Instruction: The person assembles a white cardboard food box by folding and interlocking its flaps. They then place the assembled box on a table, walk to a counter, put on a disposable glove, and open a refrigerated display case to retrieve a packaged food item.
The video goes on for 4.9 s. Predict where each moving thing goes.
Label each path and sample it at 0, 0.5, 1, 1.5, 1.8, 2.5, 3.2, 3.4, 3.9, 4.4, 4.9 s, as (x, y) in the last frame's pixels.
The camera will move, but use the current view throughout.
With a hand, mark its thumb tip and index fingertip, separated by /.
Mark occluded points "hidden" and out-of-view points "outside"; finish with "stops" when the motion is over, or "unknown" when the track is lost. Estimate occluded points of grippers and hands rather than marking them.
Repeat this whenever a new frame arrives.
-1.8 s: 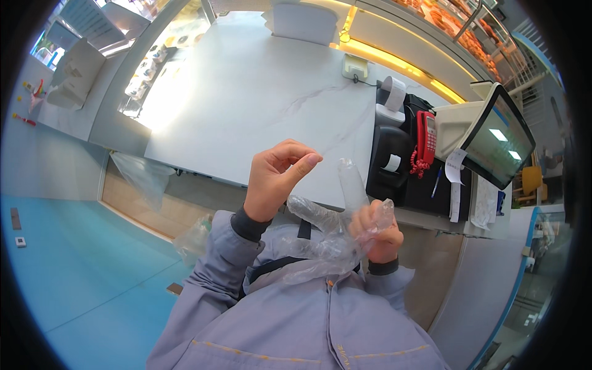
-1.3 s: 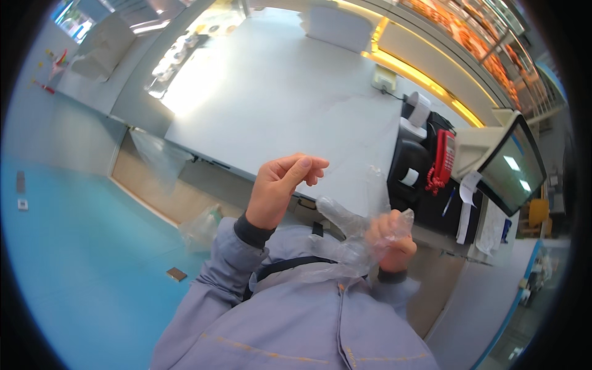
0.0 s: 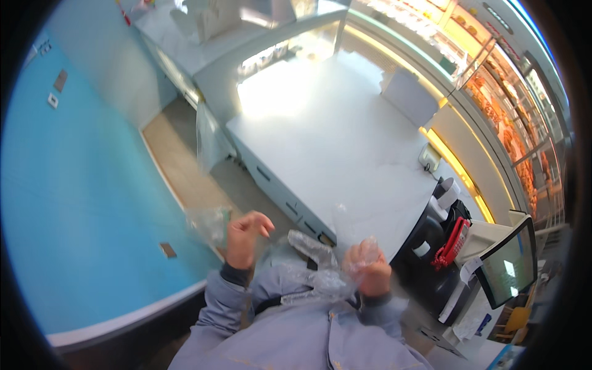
clear disposable plastic glove: (331, 268) (339, 265) (336, 256) (309, 241) (302, 241) (329, 251) (286, 231) (246, 211) (198, 175) (180, 147) (182, 142)
left hand: (264, 221)/(269, 228) (346, 216)/(347, 218) (275, 209)/(273, 226) (269, 259)/(256, 251) (328, 275)/(320, 262) (317, 261)/(314, 258) (274, 234)/(273, 230) (234, 217)/(238, 215) (197, 196)/(191, 192) (180, 159)/(181, 163) (174, 145)/(176, 150)
right hand: (361, 269)/(365, 260) (367, 274)/(372, 270) (369, 258)/(374, 250) (333, 239)/(333, 225) (324, 250)/(322, 231) (340, 257)/(346, 240) (294, 230)/(298, 228) (249, 214)/(252, 210) (210, 181)/(207, 173) (191, 150)/(191, 144) (191, 144)/(191, 136)

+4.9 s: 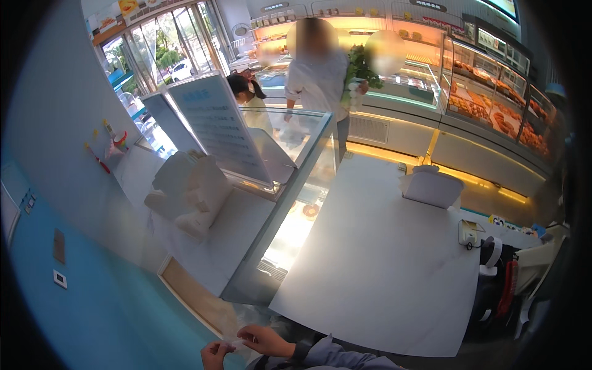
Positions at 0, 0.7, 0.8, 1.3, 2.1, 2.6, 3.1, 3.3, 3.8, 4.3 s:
clear disposable plastic glove: (231, 340) (164, 280) (160, 273) (145, 249) hidden hidden hidden hidden hidden hidden
sliding glass display case door: (156, 207) (156, 207) (156, 207) (156, 207) (156, 207) (162, 217) (159, 200) (154, 200) (140, 204) hidden
left hand: (223, 343)/(227, 345) (166, 290)/(165, 287) (156, 280)/(155, 278) (145, 251)/(144, 250) (130, 217)/(133, 216) (136, 195)/(134, 192) (136, 190)/(134, 188) (137, 189)/(137, 185) (137, 197)/(139, 193) (163, 264)/(160, 269)
right hand: (244, 343)/(239, 334) (171, 293)/(170, 288) (169, 290)/(170, 289) (149, 247)/(152, 247) (146, 226)/(149, 228) (141, 230)/(143, 231) (145, 239)/(147, 240) (149, 240)/(152, 239) (166, 202)/(170, 198) (192, 187)/(193, 186)

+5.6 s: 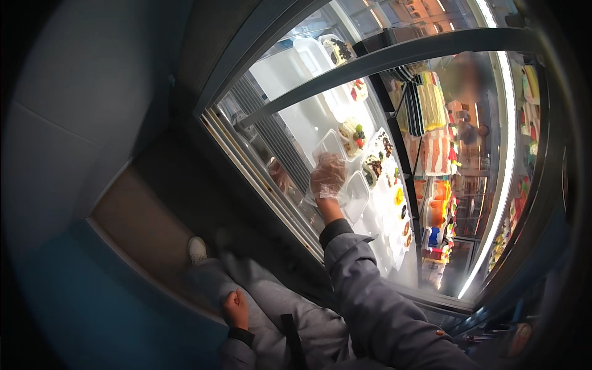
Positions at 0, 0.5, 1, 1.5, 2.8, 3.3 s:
white lidded box of fruit cake: (342, 143) (330, 157) (325, 159) (335, 156) (314, 168) (337, 286)
left hand: (239, 289)/(237, 303) (297, 183)/(280, 168) (293, 174)/(286, 160) (333, 169)/(313, 140) (316, 179)/(269, 145) (310, 306)/(229, 235)
right hand: (321, 163)/(322, 160) (308, 180)/(312, 177) (364, 133)/(348, 139) (365, 140)/(342, 148) (327, 157)/(309, 155) (348, 290)/(305, 239)

